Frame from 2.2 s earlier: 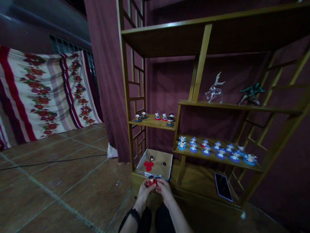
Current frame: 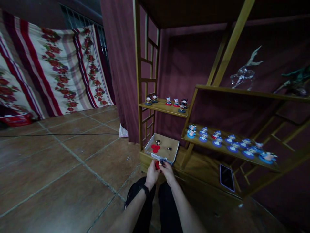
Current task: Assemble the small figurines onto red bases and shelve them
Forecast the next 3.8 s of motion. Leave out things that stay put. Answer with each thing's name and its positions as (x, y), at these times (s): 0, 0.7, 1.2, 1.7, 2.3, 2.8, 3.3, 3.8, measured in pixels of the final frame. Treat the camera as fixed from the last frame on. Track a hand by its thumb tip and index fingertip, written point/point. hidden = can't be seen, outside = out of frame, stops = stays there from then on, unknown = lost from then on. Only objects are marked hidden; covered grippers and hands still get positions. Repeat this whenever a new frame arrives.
black-haired figurine with red base: (159, 164) (153, 162) (155, 108) (161, 101) stops
left hand: (160, 169)/(160, 163) (158, 166)/(154, 164) (161, 112)/(158, 108) (166, 104)/(162, 102) (164, 103)/(160, 98) (164, 102)/(160, 97) (167, 106)/(165, 104) (170, 106)/(169, 106)

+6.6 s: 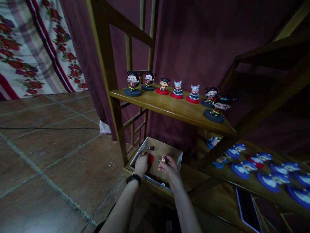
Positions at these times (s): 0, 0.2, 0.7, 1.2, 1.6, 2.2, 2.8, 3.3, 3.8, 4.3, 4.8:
small black-haired figurine: (164, 160) (165, 159) (164, 155) (162, 156) (163, 156) (163, 156) (155, 152) (157, 154) stops
round red base: hidden (147, 153) (157, 154) (158, 154) (159, 154) (159, 154) (155, 157) (157, 159) (158, 158) (158, 151) (159, 150)
right hand: (161, 161)/(164, 157) (162, 159)/(165, 156) (163, 156)/(164, 152) (162, 156)/(161, 152) (163, 156)/(162, 152) (162, 157)/(162, 152) (160, 158)/(161, 150) (157, 157)/(156, 153) (157, 157)/(156, 154) (159, 156)/(159, 148) (161, 156)/(160, 148)

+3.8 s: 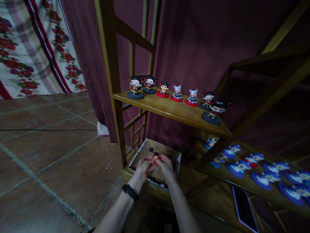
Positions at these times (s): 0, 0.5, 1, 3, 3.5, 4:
small black-haired figurine: (156, 156) (156, 156) (156, 156) (149, 186) (145, 206) (145, 208)
round red base: (157, 160) (157, 152) (158, 152) (149, 194) (147, 216) (147, 220)
left hand: (156, 158)/(154, 158) (156, 157)/(154, 151) (156, 154)/(156, 149) (151, 194)/(145, 186) (147, 217)/(142, 207) (148, 221)/(143, 208)
right hand: (156, 159)/(155, 155) (158, 157)/(158, 149) (160, 157)/(160, 149) unknown

